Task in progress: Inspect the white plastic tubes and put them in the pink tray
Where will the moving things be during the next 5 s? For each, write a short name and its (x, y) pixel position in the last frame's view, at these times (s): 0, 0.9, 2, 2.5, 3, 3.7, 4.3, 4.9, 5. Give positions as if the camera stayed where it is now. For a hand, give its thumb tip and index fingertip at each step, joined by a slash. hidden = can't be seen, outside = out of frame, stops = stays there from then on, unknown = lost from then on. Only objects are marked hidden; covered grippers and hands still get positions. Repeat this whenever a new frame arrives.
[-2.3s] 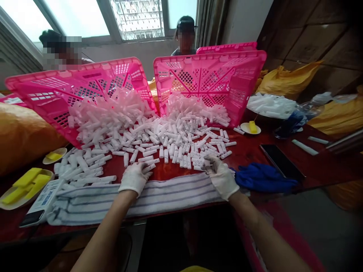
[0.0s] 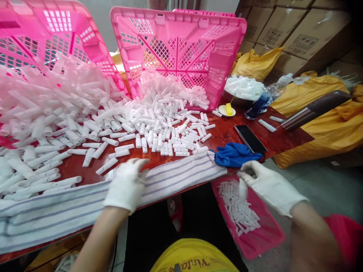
white plastic tube: (128, 165) (169, 160) (171, 164) (198, 179) hidden hidden hidden hidden hidden
white plastic tube: (107, 166) (107, 166) (107, 166) (107, 166) (126, 160) (169, 165) (172, 163) hidden hidden
white plastic tube: (119, 154) (119, 154) (119, 154) (119, 154) (119, 154) (119, 154) (119, 154) (115, 168) (115, 168)
left hand: (152, 170)/(152, 162) (171, 166)/(170, 162) (177, 166)/(178, 173) (170, 172)/(174, 174) (133, 160)/(129, 157) (172, 169)/(171, 167) unknown

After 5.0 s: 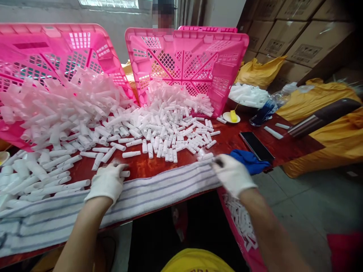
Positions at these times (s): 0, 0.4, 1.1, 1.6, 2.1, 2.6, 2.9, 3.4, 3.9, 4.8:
white plastic tube: (123, 174) (144, 166) (178, 163) (179, 166) hidden hidden hidden hidden hidden hidden
white plastic tube: (132, 154) (132, 154) (132, 154) (132, 154) (134, 155) (156, 162) (178, 167) (179, 166) (184, 166) (184, 170)
left hand: (125, 171)/(127, 166) (151, 165)/(150, 161) (175, 170)/(172, 166) (175, 171)/(178, 175) (143, 161)/(141, 153) (159, 163)/(158, 159) (180, 175)/(177, 166) (173, 170)/(178, 181) (179, 171)/(181, 183) (178, 171)/(184, 183)
right hand: (211, 162)/(214, 163) (180, 156)/(179, 155) (185, 152)/(187, 154) (183, 157)/(183, 159) (222, 169)/(227, 169) (182, 151)/(182, 144) (183, 149)/(189, 145) (184, 154)/(184, 155) (188, 156)/(187, 155) (187, 157)/(186, 158)

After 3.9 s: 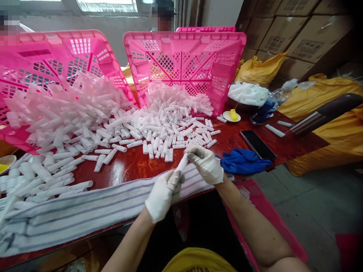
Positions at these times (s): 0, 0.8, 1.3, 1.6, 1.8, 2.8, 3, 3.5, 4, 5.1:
white plastic tube: (181, 165) (181, 170) (185, 167) (247, 187) hidden hidden hidden hidden hidden hidden
white plastic tube: (111, 156) (111, 156) (111, 156) (113, 155) (114, 154) (154, 159) (173, 161) (179, 164) (180, 169) (223, 192)
left hand: (178, 171)/(180, 183) (176, 171)/(183, 183) (189, 171)/(191, 180) (133, 158)/(129, 151) (117, 156)/(109, 152) (158, 158)/(158, 154) (176, 170)/(172, 159) (174, 172)/(177, 165) (183, 172)/(184, 163) (203, 189)/(200, 180)
right hand: (187, 156)/(186, 155) (185, 157)/(185, 158) (189, 159)/(185, 163) (241, 171)/(244, 169) (232, 163)/(231, 163) (190, 142)/(194, 143) (184, 141)/(188, 144) (188, 155)/(192, 154) (186, 159)/(187, 160) (224, 178)/(228, 181)

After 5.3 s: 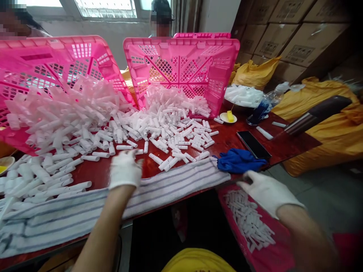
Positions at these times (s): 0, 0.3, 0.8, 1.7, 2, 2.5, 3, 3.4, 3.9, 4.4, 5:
white plastic tube: (127, 159) (129, 157) (162, 161) (177, 161) (178, 165) (185, 173) hidden hidden hidden hidden hidden
white plastic tube: (156, 159) (156, 159) (156, 159) (156, 159) (156, 159) (156, 159) (158, 154) (170, 159) (177, 163) (179, 162) (182, 171)
left hand: (151, 161)/(147, 154) (136, 158)/(132, 151) (169, 166)/(161, 158) (170, 159)/(181, 164) (183, 168)/(183, 170) (183, 170)/(193, 187) (168, 161)/(165, 158) (170, 162)/(168, 157) (174, 166)/(176, 172) (176, 165)/(182, 170) (177, 169)/(185, 181)

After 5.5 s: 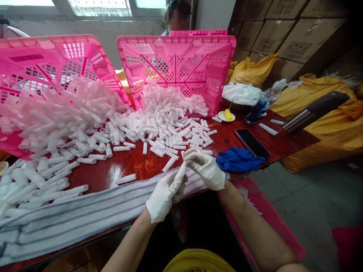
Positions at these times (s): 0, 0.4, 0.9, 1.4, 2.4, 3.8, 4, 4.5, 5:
white plastic tube: (126, 179) (126, 179) (129, 176) (163, 165) (174, 171) (181, 169) (182, 172) (184, 179) hidden
white plastic tube: (121, 149) (121, 149) (121, 149) (121, 149) (121, 149) (121, 149) (121, 149) (121, 149) (132, 156)
right hand: (185, 161)/(186, 163) (192, 166)/(190, 168) (190, 160)/(191, 153) (181, 154)/(182, 158) (181, 154)/(177, 163) (187, 154)/(189, 159) (185, 154)/(187, 159) (191, 161)/(190, 162) (207, 147)/(206, 147)

